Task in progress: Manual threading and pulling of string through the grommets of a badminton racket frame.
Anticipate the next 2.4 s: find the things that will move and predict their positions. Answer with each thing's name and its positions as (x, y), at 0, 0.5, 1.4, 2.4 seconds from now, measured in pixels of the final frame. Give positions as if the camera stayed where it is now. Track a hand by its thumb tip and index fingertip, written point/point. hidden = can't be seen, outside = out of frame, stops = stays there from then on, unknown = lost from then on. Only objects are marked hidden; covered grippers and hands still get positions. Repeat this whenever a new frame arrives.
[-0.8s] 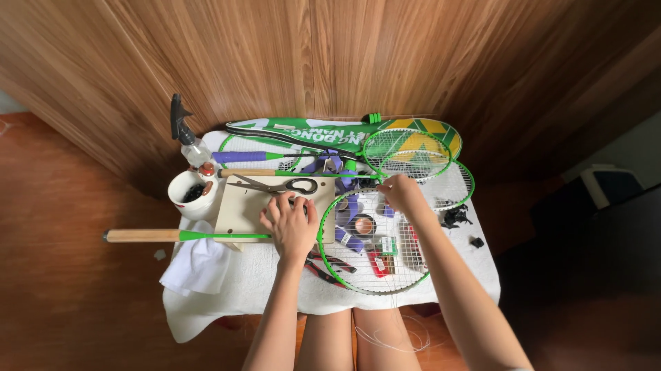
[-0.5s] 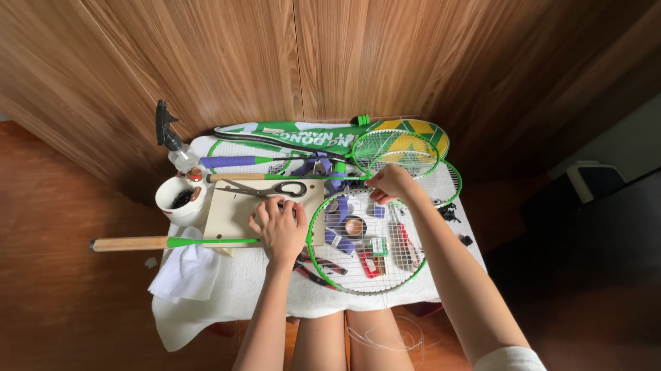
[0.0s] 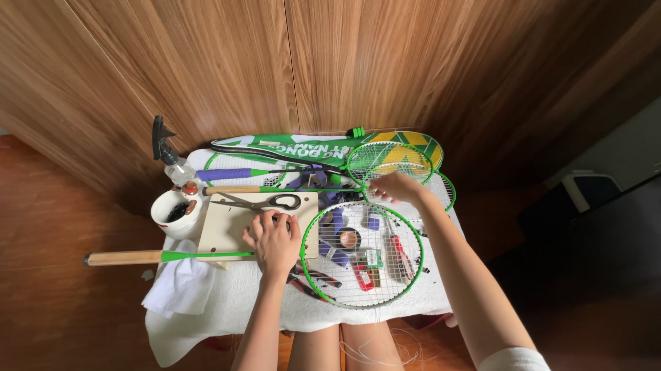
left hand: (294, 220)/(289, 222) (294, 220)/(289, 220) (352, 197)/(350, 194) (351, 202)/(351, 199)
right hand: (371, 182)/(371, 190) (361, 200)/(365, 206) (374, 209)/(376, 206) (372, 211)/(375, 209)

